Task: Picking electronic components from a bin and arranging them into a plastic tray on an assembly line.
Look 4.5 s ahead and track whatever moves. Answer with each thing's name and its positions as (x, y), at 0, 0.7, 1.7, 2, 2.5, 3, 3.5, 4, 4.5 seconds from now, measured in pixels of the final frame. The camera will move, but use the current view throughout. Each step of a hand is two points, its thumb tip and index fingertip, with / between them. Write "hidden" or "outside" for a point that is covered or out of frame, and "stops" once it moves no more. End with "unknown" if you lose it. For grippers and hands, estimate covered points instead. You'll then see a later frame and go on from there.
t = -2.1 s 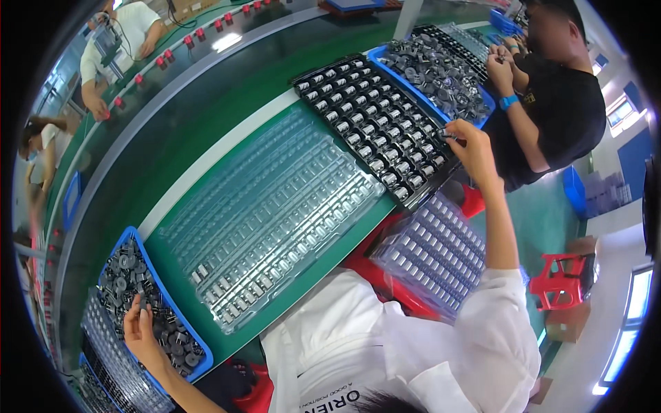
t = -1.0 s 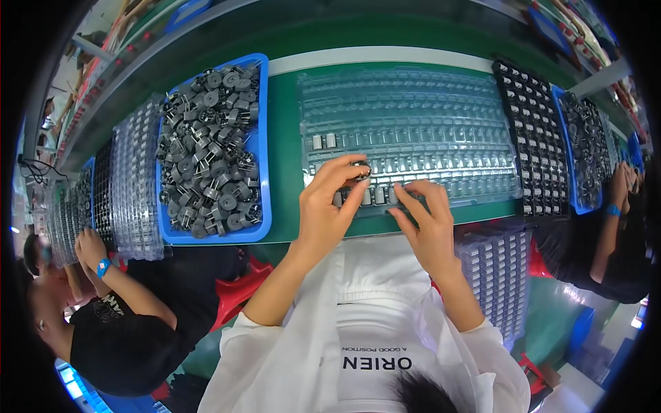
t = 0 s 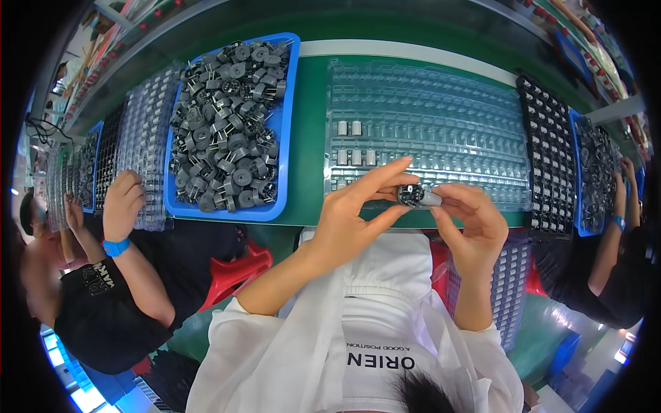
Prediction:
black tray filled with components: (549, 157) (549, 157) (549, 157) (549, 157) (549, 157) (550, 159) (526, 95) (454, 20) (462, 16)
gray round plug base: (410, 194) (409, 203) (534, 200) (566, 228) (564, 232) hidden hidden hidden hidden
silver cylindrical component: (432, 198) (417, 202) (536, 201) (568, 229) (566, 233) hidden hidden hidden hidden
left hand: (402, 212)/(405, 156) (403, 216)/(408, 161) (234, 141)/(235, 133) (234, 133)/(234, 129) (246, 117)/(245, 103) (508, 77)/(508, 62) (459, 33)/(455, 30) (376, 17)/(364, 17) (423, 161)/(451, 123)
right hand: (433, 211)/(438, 196) (427, 209)/(429, 203) (526, 216)/(535, 206) (565, 235)/(572, 229) (566, 236)/(582, 234) (533, 233)/(551, 236) (550, 164)/(564, 157) (510, 52)/(514, 46) (545, 130)/(548, 116)

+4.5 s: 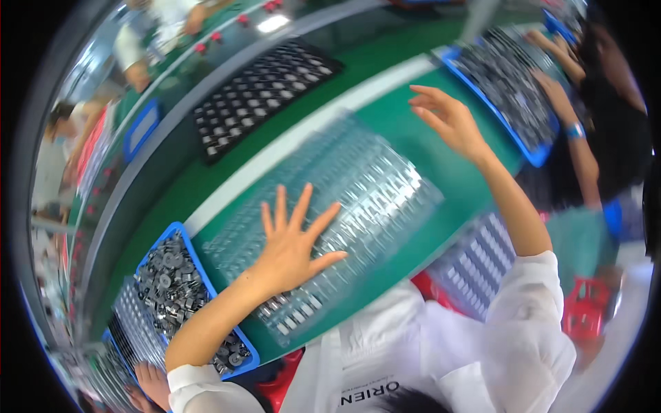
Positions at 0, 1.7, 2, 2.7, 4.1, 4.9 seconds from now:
black compartment tray: hidden (449, 328) (445, 328) (445, 329) (575, 206) (437, 134)
clear plastic tray: (325, 222) hidden hidden hidden (341, 217) (325, 225)
left hand: (327, 249)/(324, 199) (188, 277)/(199, 264) (181, 270)/(187, 260) (135, 265)/(138, 254) (274, 321)/(278, 308) (327, 305)/(308, 275)
right hand: (416, 111)/(411, 92) (430, 344)/(425, 342) (416, 351)/(418, 351) (425, 343)/(424, 343) (603, 277)/(597, 259) (470, 109)/(470, 101)

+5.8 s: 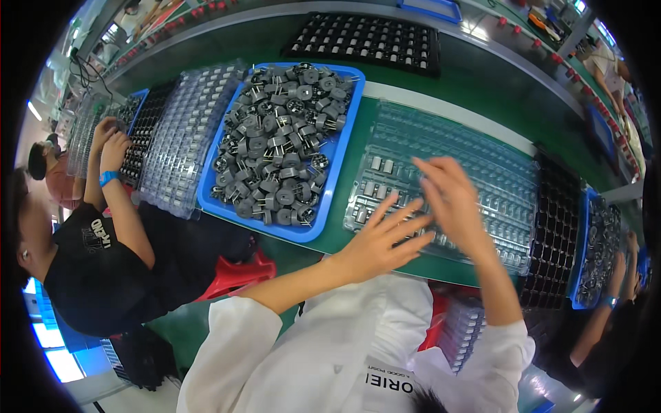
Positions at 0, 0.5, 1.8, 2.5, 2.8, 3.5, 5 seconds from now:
gray round plug base: hidden hidden hidden (335, 144) (400, 195) (450, 243) (538, 159)
silver cylindrical component: (388, 165) (388, 165) (448, 230) (456, 228) (459, 228) (451, 244) (539, 160)
left hand: (410, 257)/(431, 234) (287, 135)/(279, 115) (318, 161)/(333, 151) (319, 152)/(320, 145) (382, 203)/(388, 191) (436, 255)/(445, 214) (283, 190)/(284, 169)
right hand: (435, 187)/(427, 165) (395, 174)/(395, 167) (449, 238)/(453, 227) (459, 237)/(463, 225) (460, 239)/(465, 228) (455, 255)/(459, 246) (539, 165)/(542, 158)

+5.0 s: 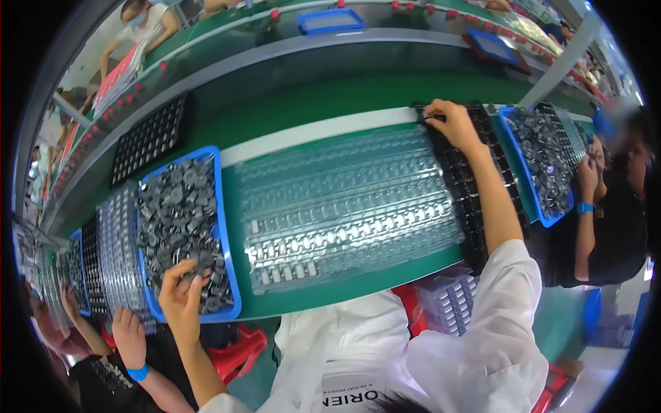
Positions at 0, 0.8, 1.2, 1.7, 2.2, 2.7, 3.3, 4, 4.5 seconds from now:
gray round plug base: (199, 268) (285, 251) (317, 265) (330, 270) (330, 272) (320, 273) (409, 198) (443, 128) (431, 131)
silver cylindrical component: (311, 269) (311, 269) (336, 259) (333, 269) (331, 272) (320, 274) (412, 196) (445, 128) (434, 135)
gray round plug base: hidden hidden hidden hidden hidden hidden (201, 249) (197, 234) (200, 221)
left hand: (199, 280)/(191, 263) (293, 260)/(290, 247) (320, 276)/(318, 253) (336, 281)/(321, 242) (336, 281)/(323, 242) (331, 284)/(321, 248) (197, 265)/(194, 249) (198, 242)/(189, 228) (200, 242)/(179, 214)
right hand: (431, 121)/(431, 112) (322, 270)/(317, 261) (350, 263)/(342, 248) (354, 272)/(347, 265) (355, 272)/(348, 266) (350, 275)/(341, 270) (419, 211)/(416, 196) (449, 135)/(445, 126) (313, 273)/(306, 260)

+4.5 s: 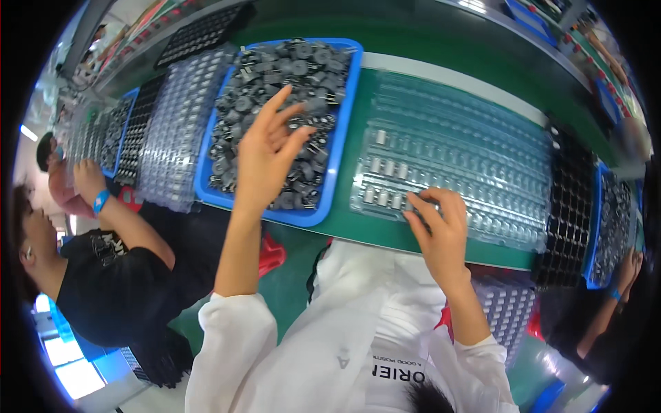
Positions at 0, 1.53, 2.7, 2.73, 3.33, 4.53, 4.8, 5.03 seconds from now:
gray round plug base: (315, 107) (450, 224) (472, 236) (475, 232) (552, 155) stops
silver cylindrical component: (410, 203) (468, 224) (477, 236) (480, 232) (555, 156) stops
gray round plug base: hidden hidden hidden hidden (289, 159) (408, 193) (443, 211) (453, 219)
silver cylindrical component: (402, 171) (402, 171) (402, 171) (402, 171) (402, 171) (437, 190) (461, 213) (465, 222)
left hand: (304, 130)/(290, 91) (438, 235)/(451, 210) (335, 173)/(342, 152) (319, 174)/(325, 152) (276, 147)/(277, 138) (400, 208)/(405, 191) (426, 225)/(432, 187) (436, 231)/(445, 192)
right hand: (411, 215)/(413, 198) (469, 237)/(474, 223) (470, 248)/(479, 236) (475, 246)/(484, 233) (551, 165)/(554, 155) (437, 193)/(437, 180) (462, 226)/(467, 209) (468, 235)/(471, 223)

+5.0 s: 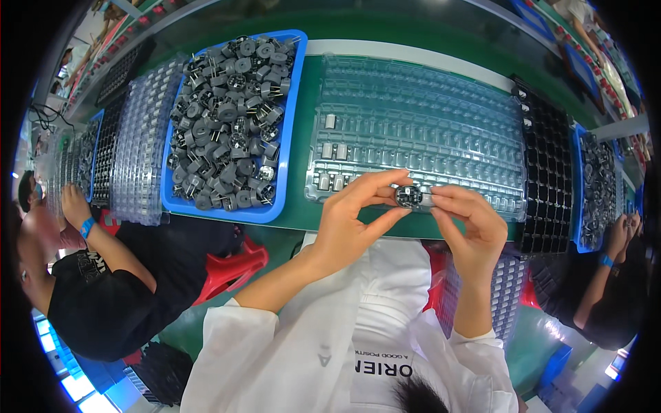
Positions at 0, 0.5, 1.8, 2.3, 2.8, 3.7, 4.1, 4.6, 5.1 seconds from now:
gray round plug base: (408, 196) (409, 203) (529, 137) stops
silver cylindrical component: (426, 198) (415, 203) (532, 138) stops
gray round plug base: hidden hidden (224, 128) (337, 171) (339, 168) (410, 205) (412, 210) (402, 213) (531, 167)
silver cylindrical component: (330, 121) (330, 121) (330, 121) (330, 121) (329, 124) (422, 205) (418, 209) (402, 213) (539, 168)
left hand: (399, 212)/(402, 169) (404, 219)/(408, 172) (219, 134)/(217, 128) (331, 187)/(331, 172) (347, 181)/(340, 170) (404, 220)/(406, 175) (406, 223)/(410, 177) (376, 220)/(387, 187) (198, 167)/(192, 141)
right hand: (435, 212)/(435, 199) (428, 214)/(428, 204) (532, 147)/(534, 136) (450, 154)/(442, 137) (338, 133)/(336, 117) (433, 218)/(434, 206) (428, 218)/(431, 209) (412, 227)/(416, 213) (530, 179)/(537, 168)

